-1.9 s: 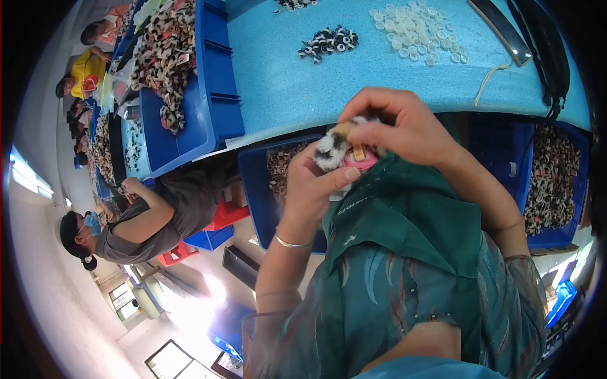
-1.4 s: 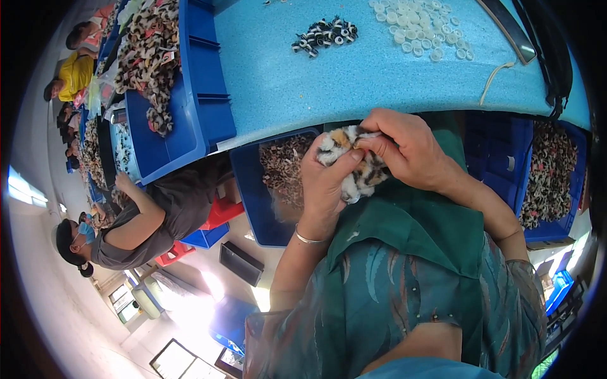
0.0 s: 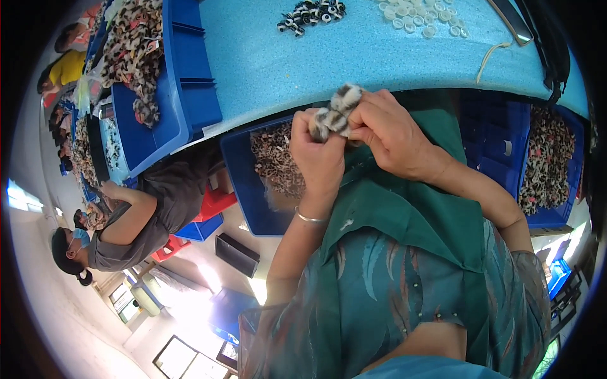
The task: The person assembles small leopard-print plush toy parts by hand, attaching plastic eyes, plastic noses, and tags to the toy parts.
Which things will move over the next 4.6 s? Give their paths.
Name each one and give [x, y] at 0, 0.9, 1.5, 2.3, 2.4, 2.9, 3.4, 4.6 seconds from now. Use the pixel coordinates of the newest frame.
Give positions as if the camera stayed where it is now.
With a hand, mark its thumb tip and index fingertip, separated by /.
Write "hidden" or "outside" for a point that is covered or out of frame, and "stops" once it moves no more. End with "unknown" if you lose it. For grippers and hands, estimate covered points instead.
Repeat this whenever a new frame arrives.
leopard-print plush toy part: [337, 116] [358, 123] [343, 138] [335, 127] [337, 131] [345, 135] [353, 141] [393, 157]
black plastic toy eye: hidden hidden [304, 36] [317, 68] [323, 77] [354, 134] hidden hidden
left hand: [344, 125]/[329, 125] [353, 146]/[349, 111] [342, 134]/[328, 131] [304, 112]/[317, 99] [306, 114]/[320, 100] [329, 125]/[337, 110] [350, 143]/[342, 128] [383, 168]/[388, 145]
right hand: [358, 131]/[362, 126] [374, 145]/[367, 127] [333, 44]/[320, 37] [332, 72]/[321, 66] [340, 99]/[329, 91] [362, 129]/[354, 119] [368, 133]/[358, 122] [435, 45]/[433, 35]

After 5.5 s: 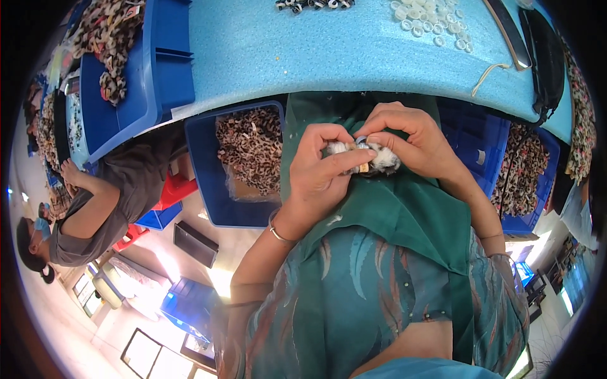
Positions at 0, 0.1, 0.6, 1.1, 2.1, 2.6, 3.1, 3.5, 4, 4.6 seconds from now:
leopard-print plush toy part: [365, 157] [364, 157] [368, 155] [371, 151] [366, 146] [354, 125] [352, 154] [356, 145] [341, 140] [333, 123]
black plastic toy eye: hidden hidden hidden hidden [369, 133] [357, 129] [355, 130] [352, 132] [343, 131] [330, 112]
left hand: [356, 159]/[375, 154] [355, 158]/[372, 152] [351, 153]/[371, 142] [357, 154]/[366, 131] [353, 140]/[348, 127] [345, 137]/[339, 120] [330, 131]/[339, 123] [338, 131]/[341, 116] [325, 148]/[333, 115] [311, 121]/[320, 99]
right hand: [373, 140]/[364, 136] [373, 141]/[363, 137] [375, 145]/[366, 134] [371, 152]/[365, 132] [377, 125]/[377, 117] [358, 145]/[375, 126] [360, 147]/[356, 135] [367, 126]/[368, 117] [365, 109]/[362, 98] [348, 18]/[351, 9]

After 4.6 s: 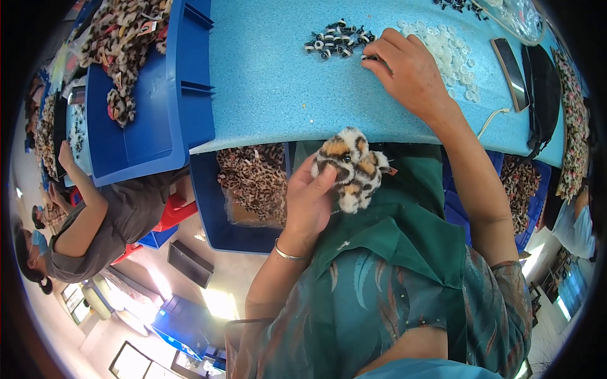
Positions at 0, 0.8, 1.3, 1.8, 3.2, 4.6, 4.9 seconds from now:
leopard-print plush toy part: [350, 169] [357, 169] [364, 185] [356, 193] [384, 212] [379, 186] [374, 188]
black plastic toy eye: [347, 158] [357, 162] [364, 164] [365, 171] hidden hidden hidden
black plastic toy eye: [366, 58] [374, 174] [380, 183] [371, 183] hidden hidden hidden
left hand: [331, 168]/[336, 143] [338, 162]/[348, 139] [339, 170]/[358, 152] [344, 183]/[354, 162] [375, 225]/[382, 215] [350, 193]/[375, 179] [350, 195]/[369, 187]
right hand: [368, 63]/[372, 54] [379, 170]/[375, 162] [383, 183]/[380, 175] [376, 184]/[374, 178] [393, 213]/[395, 211] [403, 148]/[405, 145] [412, 60]/[410, 57]

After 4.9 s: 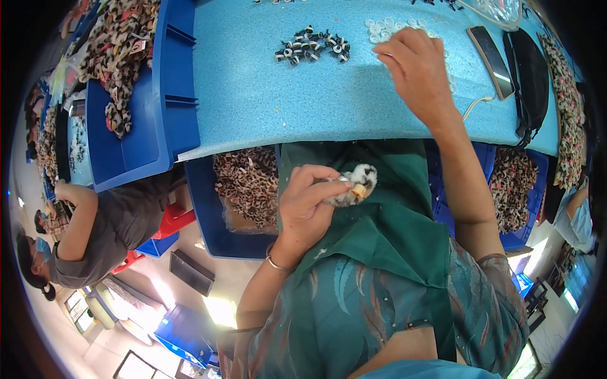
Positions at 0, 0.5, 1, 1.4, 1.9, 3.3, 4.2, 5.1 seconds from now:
leopard-print plush toy part: [353, 186] [360, 182] [361, 188] [361, 188] [354, 190] [360, 183] [347, 177] [340, 170]
translucent plastic washer: hidden hidden [396, 74] [345, 149] [344, 171] hidden hidden hidden
left hand: [330, 194]/[347, 185] [337, 191]/[352, 187] [338, 196]/[355, 192] [339, 196]/[356, 192] [340, 190]/[355, 186] [347, 177]/[341, 172] [341, 177]/[336, 153] [317, 160]/[326, 149]
right hand: [383, 57]/[380, 54] [402, 80]/[398, 72] [404, 80]/[403, 71] [355, 149]/[355, 141] [353, 168]/[345, 164] [361, 168]/[361, 157] [349, 153]/[352, 145] [393, 63]/[390, 56]

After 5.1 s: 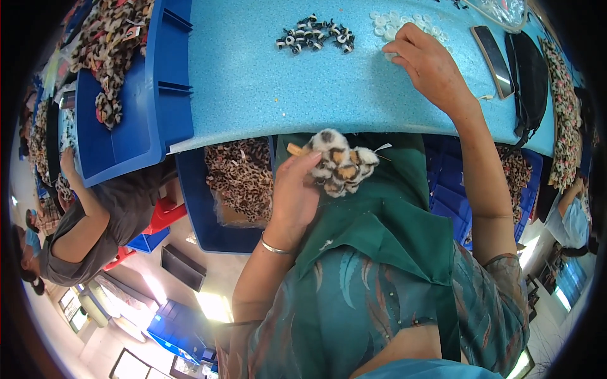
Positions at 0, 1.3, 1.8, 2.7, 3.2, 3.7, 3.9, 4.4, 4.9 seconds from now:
leopard-print plush toy part: [340, 164] [332, 162] [334, 164] [348, 181] [353, 190] [359, 192] [354, 195] [354, 196] [361, 197]
small plastic toy nose: hidden [340, 97] [342, 159] hidden hidden hidden hidden hidden hidden
left hand: [316, 153]/[325, 142] [319, 158]/[319, 146] [319, 155]/[320, 145] [345, 193]/[351, 182] [358, 218]/[366, 206] [355, 218]/[367, 204] [357, 222]/[367, 209] [356, 222]/[364, 212] [361, 212]/[363, 202]
right hand: [396, 57]/[393, 50] [351, 106]/[350, 94] [351, 161]/[346, 154] [365, 177]/[356, 171] [377, 192]/[375, 194] [382, 194]/[377, 195] [377, 197]/[372, 197] [375, 196]/[371, 190] [372, 200]/[369, 191]

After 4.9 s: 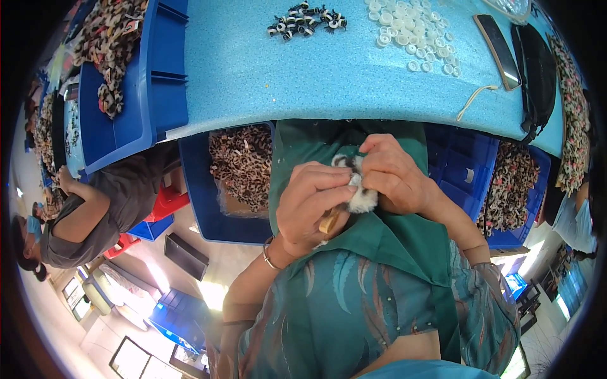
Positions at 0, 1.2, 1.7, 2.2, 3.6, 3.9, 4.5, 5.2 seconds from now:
leopard-print plush toy part: [354, 185] [360, 180] [352, 180] [347, 178] [348, 172] [354, 188] [326, 161] [306, 190]
translucent plastic washer: hidden hidden [367, 123] [349, 157] [351, 169] hidden hidden hidden
left hand: [353, 201]/[354, 189] [346, 177]/[358, 162] [342, 180]/[362, 178] [339, 175]/[362, 172] [350, 181]/[347, 176] [350, 200]/[348, 186] [312, 150]/[324, 146] [278, 195]/[289, 187]
right hand: [366, 189]/[362, 178] [407, 107]/[411, 101] [376, 123]/[379, 115] [359, 158]/[354, 152] [369, 169]/[361, 153] [359, 161]/[362, 159] [341, 170]/[354, 157] [329, 169]/[323, 159]

